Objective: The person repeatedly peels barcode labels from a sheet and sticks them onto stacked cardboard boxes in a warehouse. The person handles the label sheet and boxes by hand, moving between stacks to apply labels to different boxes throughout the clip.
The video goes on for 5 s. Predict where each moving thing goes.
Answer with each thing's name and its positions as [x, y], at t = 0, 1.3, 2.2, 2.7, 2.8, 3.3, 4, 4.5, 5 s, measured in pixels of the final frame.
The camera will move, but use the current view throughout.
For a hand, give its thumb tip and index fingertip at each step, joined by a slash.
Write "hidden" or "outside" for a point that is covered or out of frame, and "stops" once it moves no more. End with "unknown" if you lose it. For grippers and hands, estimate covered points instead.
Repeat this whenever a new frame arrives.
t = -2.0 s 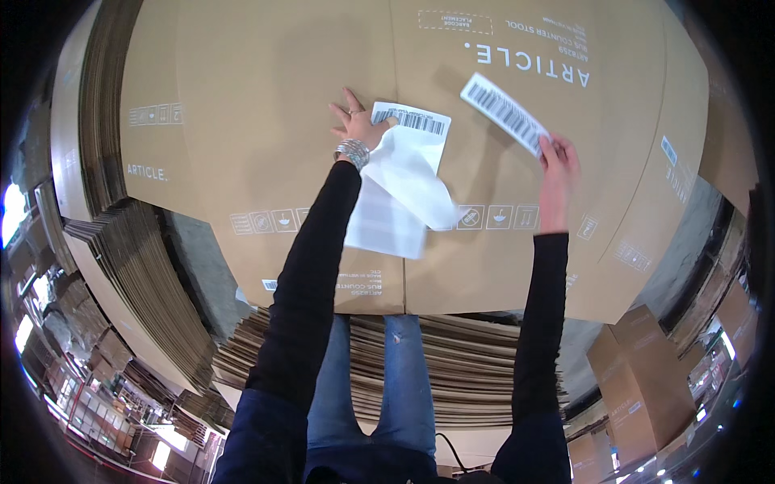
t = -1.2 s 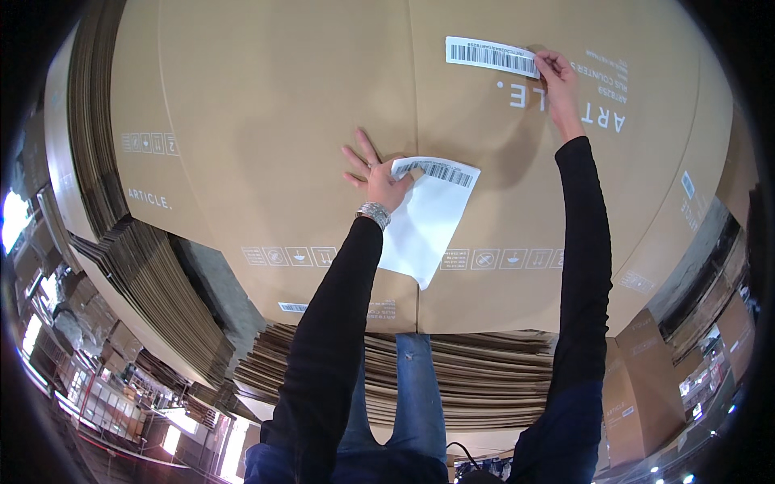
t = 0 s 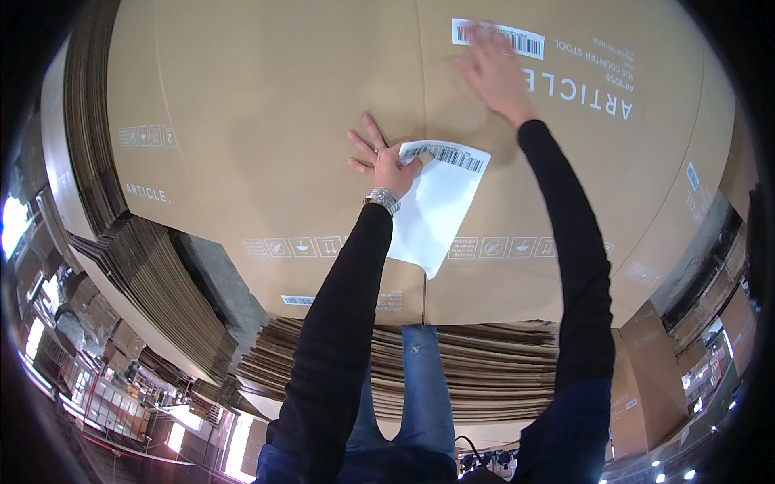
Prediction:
white barcode label sheet: [434, 203] [365, 304] [528, 482] [544, 385] [526, 383] [504, 312] [511, 362] [490, 371] [478, 304]
flattened ARTICLE cardboard box: [424, 151] [446, 106] outside [661, 258] [663, 243] [657, 228] [658, 268] [638, 268] [611, 214]
white barcode label: [498, 39] [507, 18] hidden hidden hidden hidden hidden hidden hidden
left hand: [416, 162]/[419, 150] [323, 325]/[326, 313] outside [533, 386]/[539, 378] [515, 384]/[516, 374] [491, 312]/[499, 304] [501, 353]/[505, 346] [475, 374]/[478, 362] [456, 290]/[454, 285]
right hand: [466, 58]/[483, 26] [497, 304]/[508, 305] [463, 298]/[480, 284] [526, 328]/[533, 320] [547, 344]/[551, 337] [620, 411]/[631, 406] [615, 444]/[626, 433] [614, 421]/[620, 413] [628, 371]/[628, 359]

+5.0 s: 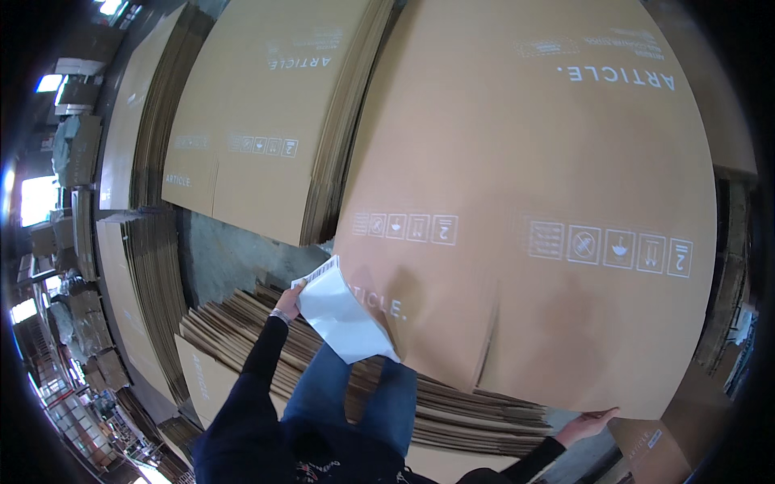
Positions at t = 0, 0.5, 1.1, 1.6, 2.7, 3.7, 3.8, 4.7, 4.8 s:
white barcode label sheet: [341, 313] [344, 303] [336, 353] [331, 318] [472, 282] [516, 254] [522, 244] [516, 203] [518, 202]
flattened ARTICLE cardboard box: [521, 200] [484, 198] [481, 201] [489, 206] [505, 163] stops
white barcode label: hidden hidden hidden hidden [466, 271] [487, 255] [504, 241] [596, 128] [596, 122]
left hand: [302, 280]/[309, 282] [314, 276]/[320, 276] [285, 313]/[292, 313] [278, 283]/[281, 282] [459, 301]/[462, 287] [513, 247]/[509, 241] [516, 237]/[513, 231] [518, 184]/[506, 169] [518, 186]/[509, 174]
right hand: [616, 411]/[614, 395] [573, 359]/[574, 360] [607, 395]/[608, 395] [568, 410]/[570, 412] [463, 292]/[470, 274] [462, 298]/[477, 272] [485, 283]/[506, 256] [612, 135]/[611, 135] [611, 131]/[610, 130]

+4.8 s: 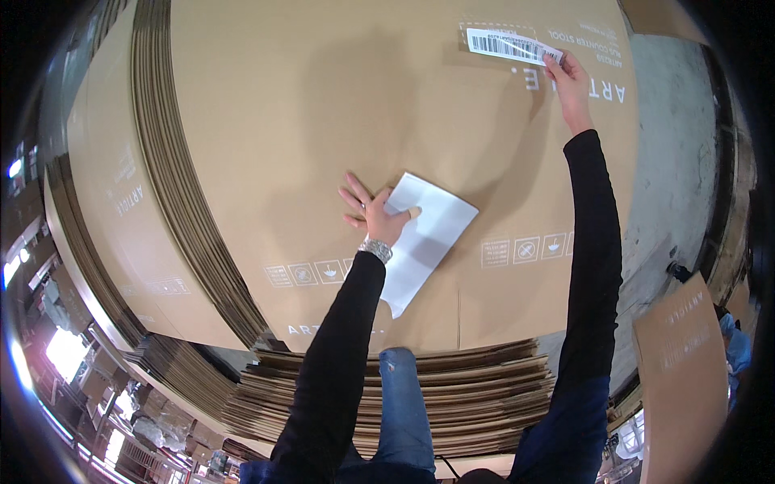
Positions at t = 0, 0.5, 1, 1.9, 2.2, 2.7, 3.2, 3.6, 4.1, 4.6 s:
white barcode label sheet: [423, 238] [420, 240] [422, 239] [419, 232] [414, 287] [264, 369] [201, 386] [190, 393] [196, 411] [204, 404]
white barcode label: [515, 48] [504, 38] [503, 37] [507, 29] stops
left hand: [417, 212]/[399, 201] [418, 217]/[398, 204] [417, 212]/[400, 203] [419, 201]/[388, 178] [417, 264]/[407, 233] [256, 378]/[261, 363] [201, 385]/[201, 370] [175, 390]/[177, 375] [192, 386]/[198, 380] [197, 402]/[203, 390]
right hand: [546, 55]/[545, 52] [536, 42]/[535, 38] [523, 43]/[532, 37] [506, 226]/[529, 206] [438, 318]/[458, 298] [270, 379]/[275, 372] [209, 405]/[211, 404] [207, 449]/[195, 432] [193, 430]/[175, 414] [191, 397]/[194, 393]

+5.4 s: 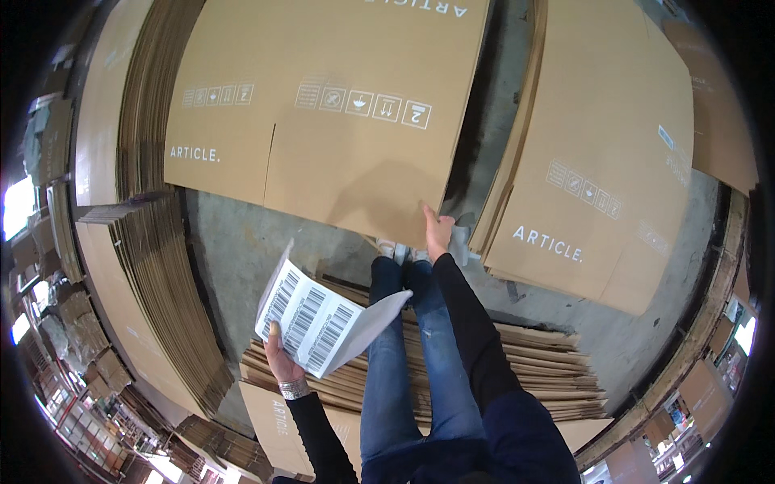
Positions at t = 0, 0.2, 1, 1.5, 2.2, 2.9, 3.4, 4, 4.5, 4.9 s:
white barcode label sheet: [321, 321] [323, 305] [413, 289] [442, 258] [487, 238] [407, 274] [396, 322] [414, 304] [496, 271] [483, 236]
flattened ARTICLE cardboard box: [327, 91] [325, 81] [370, 59] [386, 122] stops
left hand: [272, 326]/[277, 311] [279, 316]/[287, 300] [334, 265]/[365, 246] [393, 210]/[406, 208] [420, 176]/[429, 174] [364, 236]/[357, 212] [363, 242]/[369, 226] [349, 243]/[353, 228] [466, 248]/[458, 221] [458, 222]/[455, 203]
right hand: [424, 206]/[441, 215] [414, 209]/[426, 218] [446, 298]/[447, 295] [484, 301]/[495, 261] [553, 288]/[555, 260] [471, 327]/[478, 307] [445, 378]/[448, 371] [486, 363]/[500, 337] [552, 314]/[558, 286] [536, 272]/[537, 254]

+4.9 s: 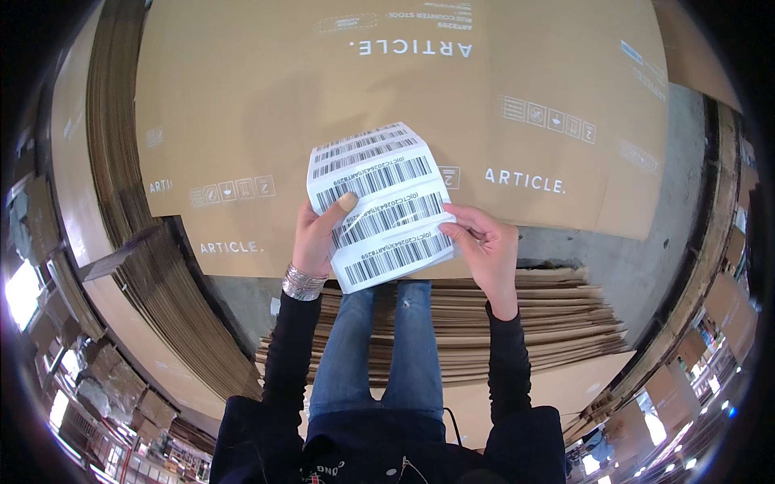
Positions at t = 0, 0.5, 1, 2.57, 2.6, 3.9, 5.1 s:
white barcode label sheet: [380, 207] [348, 140] [348, 145] [348, 147] [348, 147] [310, 272] [304, 332]
flattened ARTICLE cardboard box: [321, 115] [321, 115] [321, 115] [321, 115] [321, 115] [315, 92] [226, 124]
white barcode label: [397, 255] [394, 200] [341, 22] [327, 17] [331, 16] [678, 331] [678, 331]
left hand: [350, 201]/[351, 182] [326, 137]/[324, 128] [339, 131]/[322, 128] [343, 139]/[328, 135] [343, 139]/[328, 135] [287, 284]/[293, 278] [314, 365]/[314, 364]
right hand: [448, 230]/[446, 210] [449, 178]/[446, 172] [424, 45]/[427, 40] [328, 35]/[332, 10] [313, 41]/[318, 16] [439, 286]/[455, 248] [388, 262]/[402, 241]

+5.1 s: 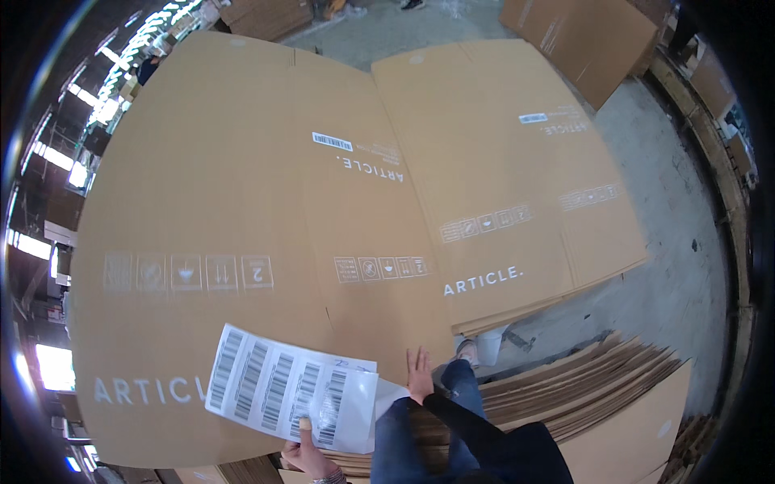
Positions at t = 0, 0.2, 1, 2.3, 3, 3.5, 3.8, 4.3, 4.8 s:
white barcode label sheet: [297, 388] [357, 393] [587, 371] [419, 430] [432, 445] [430, 446] [425, 427] [415, 337] [468, 294]
flattened ARTICLE cardboard box: [254, 242] [203, 240] [470, 242] stops
white barcode label: hidden hidden hidden [447, 342] [456, 328] [455, 328] [454, 329] [445, 296] hidden
left hand: [303, 422]/[305, 423] [382, 439]/[371, 442] [559, 401]/[558, 384] [379, 426]/[382, 424] [388, 445]/[390, 443] [389, 445]/[390, 443] [393, 429]/[388, 426] [399, 364]/[398, 356] [444, 312]/[445, 310]
right hand: [404, 375]/[411, 352] [405, 375]/[413, 352] [507, 364]/[500, 361] [473, 331]/[471, 333] [472, 317]/[474, 316] [477, 313]/[484, 307] [455, 328]/[460, 329] [444, 333]/[429, 309] [502, 282]/[497, 275]

